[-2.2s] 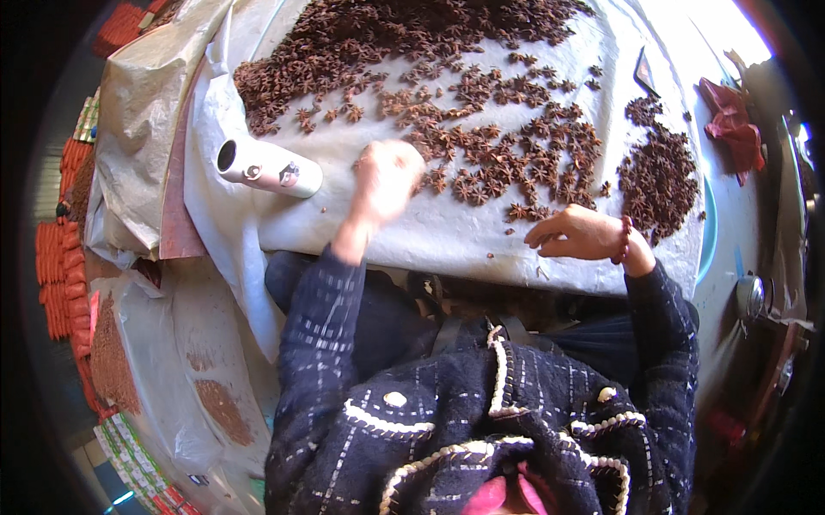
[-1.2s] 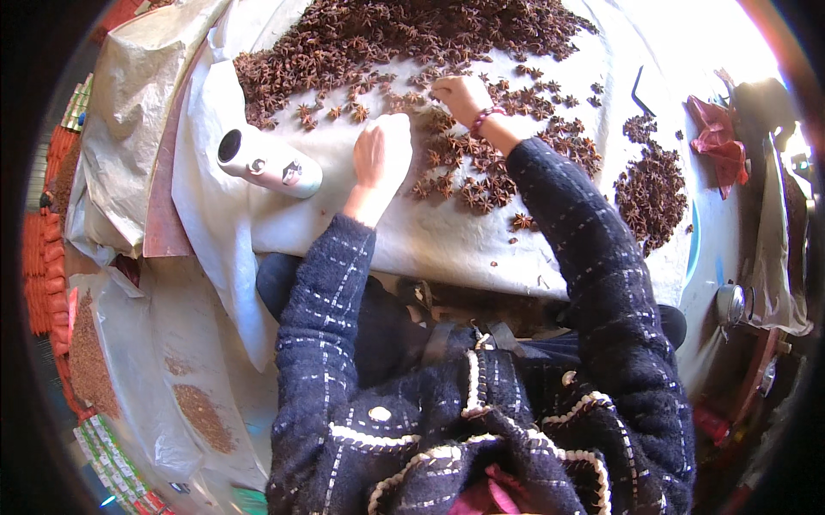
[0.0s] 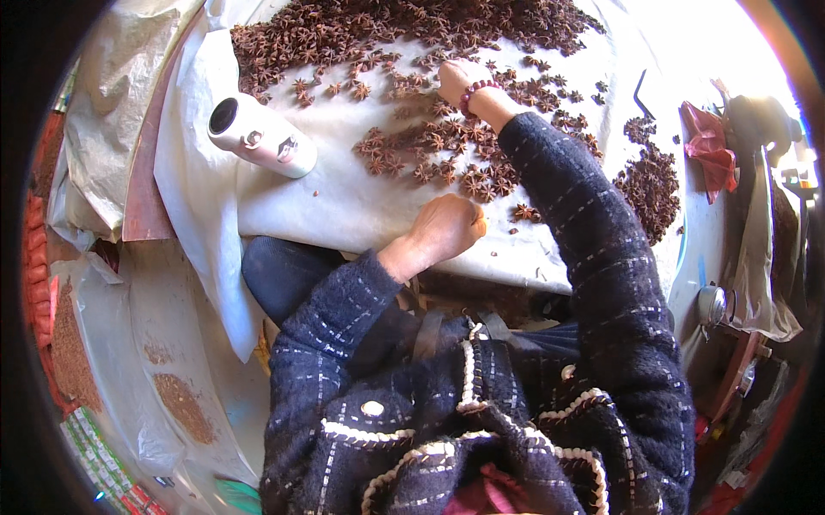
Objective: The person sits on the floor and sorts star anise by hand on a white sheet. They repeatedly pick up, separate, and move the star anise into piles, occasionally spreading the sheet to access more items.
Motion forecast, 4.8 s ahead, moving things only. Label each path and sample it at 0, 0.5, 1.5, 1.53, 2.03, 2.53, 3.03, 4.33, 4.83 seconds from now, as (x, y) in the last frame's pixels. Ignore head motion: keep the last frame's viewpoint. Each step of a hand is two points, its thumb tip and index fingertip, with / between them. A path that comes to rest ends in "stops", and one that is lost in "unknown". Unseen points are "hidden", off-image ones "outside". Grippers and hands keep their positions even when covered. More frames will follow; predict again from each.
left hand: (481, 223)/(469, 227) (409, 90)/(403, 95) (490, 282)/(489, 278) (490, 280)/(488, 277) (488, 274)/(486, 270) (474, 237)/(475, 232) (408, 146)/(404, 138) (406, 135)/(398, 113) (403, 98)/(399, 100)
right hand: (446, 84)/(451, 87) (529, 181)/(521, 174) (529, 119)/(522, 115) (527, 121)/(520, 117) (497, 110)/(495, 105) (449, 133)/(440, 116) (533, 159)/(529, 151) (487, 122)/(487, 114) (507, 161)/(499, 151)

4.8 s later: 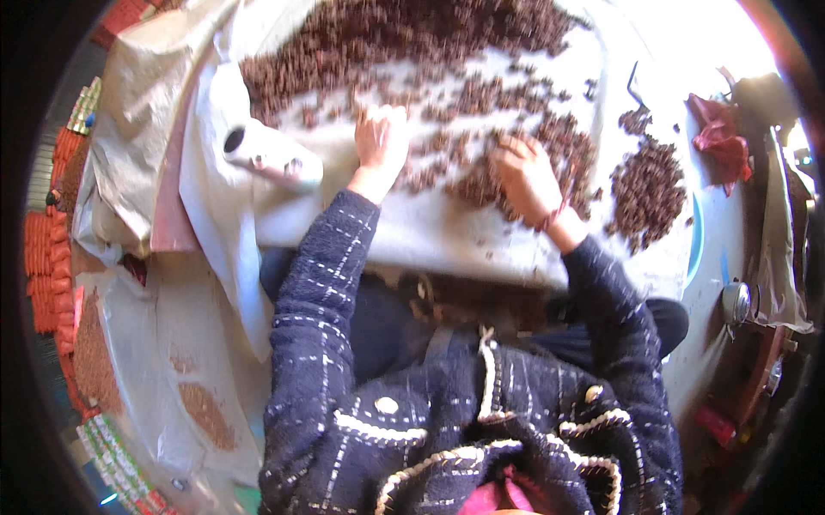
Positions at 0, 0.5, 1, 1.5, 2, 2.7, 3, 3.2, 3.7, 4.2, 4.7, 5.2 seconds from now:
brown star anise pod: hidden hidden hidden hidden hidden hidden hidden hidden hidden (471, 168) (474, 170) (456, 198)
left hand: (402, 117)/(400, 119) (395, 103)/(394, 108) (494, 170)/(501, 166) (441, 199)/(426, 182) (437, 189)/(438, 172) (419, 196)/(419, 190) (437, 171)/(435, 168) (435, 170)/(431, 172) (450, 256)/(451, 250) (441, 217)/(438, 219) (462, 212)/(461, 199) (453, 200)/(450, 196)
right hand: (506, 168)/(497, 159) (500, 189)/(494, 176) (495, 160)/(488, 154) (476, 158)/(472, 135) (487, 185)/(476, 174) (516, 200)/(511, 181) (523, 216)/(518, 196) (531, 220)/(526, 203) (470, 187)/(465, 178) (476, 179)/(478, 169) (487, 168)/(483, 160) (463, 198)/(459, 188)

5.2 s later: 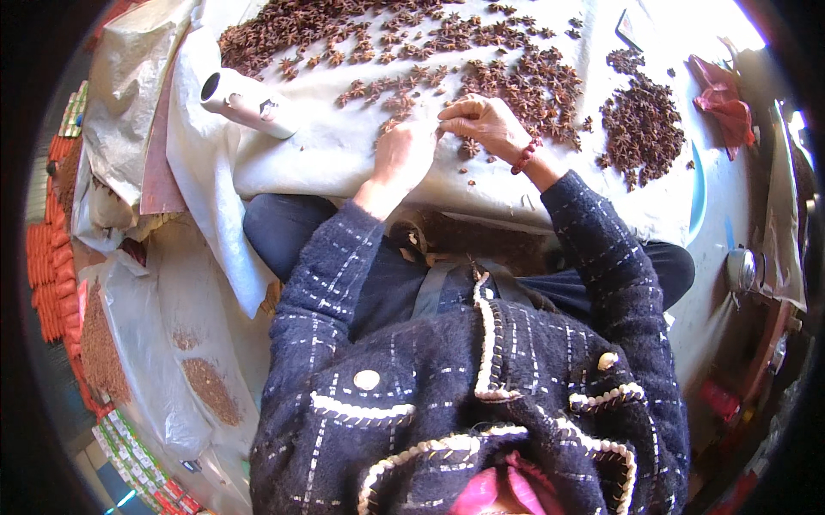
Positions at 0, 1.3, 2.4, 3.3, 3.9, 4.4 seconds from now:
left hand: (436, 132)/(433, 130) (379, 98)/(375, 97) (459, 159)/(467, 142) (496, 103)/(486, 101) (490, 113)/(484, 112) (515, 159)/(527, 147)
right hand: (445, 127)/(441, 120) (466, 130)/(451, 114) (529, 168)/(517, 153) (559, 139)/(551, 125) (575, 134)/(568, 129) (550, 132)/(549, 112)

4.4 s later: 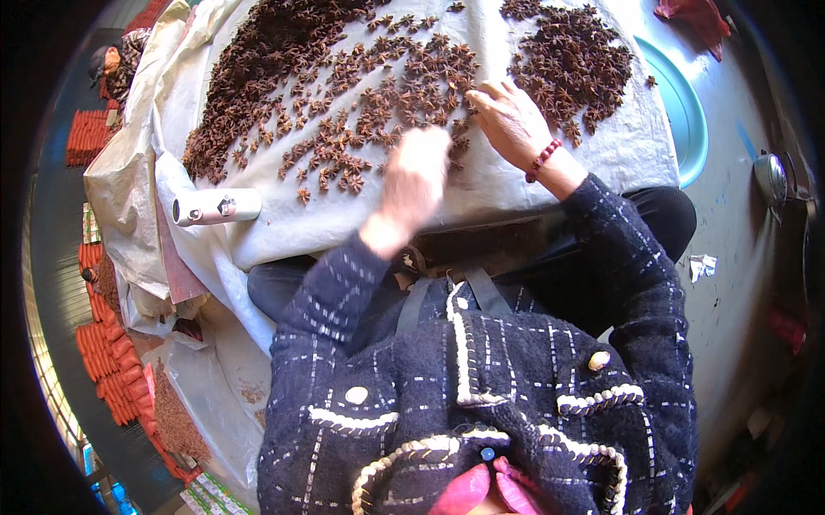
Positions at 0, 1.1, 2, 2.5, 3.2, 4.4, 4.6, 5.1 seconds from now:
left hand: (446, 164)/(454, 147) (381, 97)/(373, 97) (408, 78)/(412, 72) (388, 83)/(385, 81) (421, 125)/(418, 125) (360, 89)/(370, 83) (343, 78)/(347, 75) (364, 89)/(361, 91)
right hand: (481, 118)/(471, 98) (480, 131)/(466, 123) (476, 136)/(462, 124) (478, 135)/(464, 124) (485, 130)/(474, 121) (489, 147)/(483, 145) stops

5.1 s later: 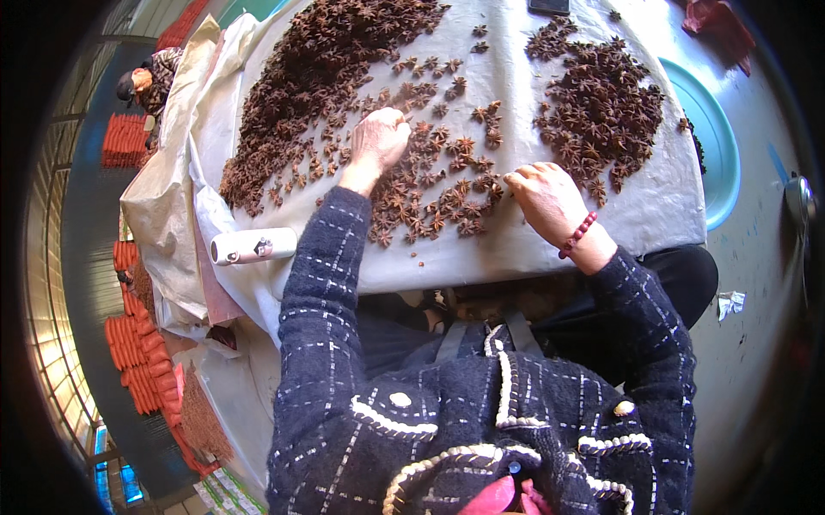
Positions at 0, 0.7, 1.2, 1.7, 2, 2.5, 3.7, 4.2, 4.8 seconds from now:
left hand: (402, 122)/(398, 124) (450, 205)/(457, 200) (393, 109)/(387, 103) (377, 123)/(380, 118) (472, 140)/(468, 128) (451, 124)/(444, 102) (494, 271)/(506, 248) (499, 267)/(510, 248) (460, 267)/(446, 243)

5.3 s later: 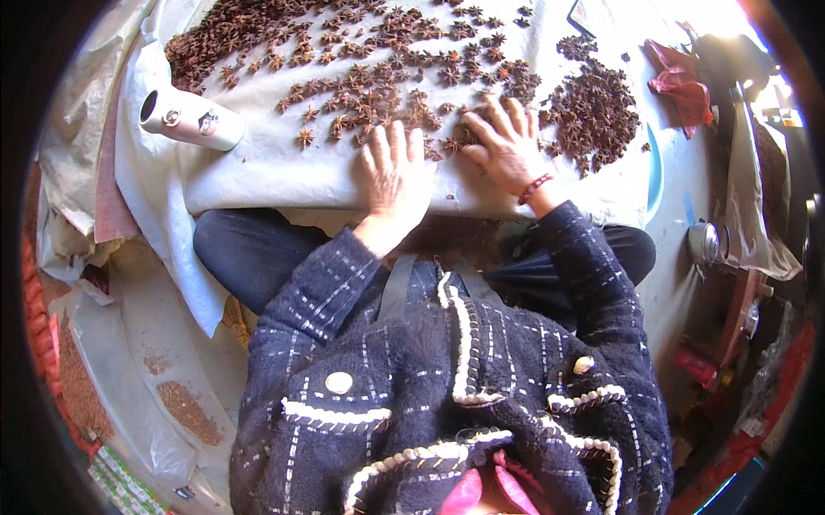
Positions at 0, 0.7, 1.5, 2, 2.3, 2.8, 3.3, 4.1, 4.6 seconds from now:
cluster of brown star anise: (480, 118) (517, 112) (581, 102) (595, 119) stops
small handful of star anise: (380, 109) (452, 131) (451, 108) (473, 102) (501, 127) (494, 124) (520, 113) (577, 99) (577, 99)
left hand: (432, 166)/(418, 129) (452, 222)/(466, 197) (469, 144)/(471, 115) (407, 102)/(403, 73) (405, 154)/(406, 128) (409, 157)/(422, 132) (343, 111)/(312, 88) (427, 86)/(427, 64) (410, 114)/(404, 82)
right hand: (470, 147)/(472, 116) (520, 143)/(517, 128) (537, 127)/(543, 107) (451, 97)/(442, 79) (527, 100)/(522, 84) (523, 130)/(518, 111) (454, 124)/(453, 107) (457, 78)/(446, 55) (469, 88)/(470, 86)

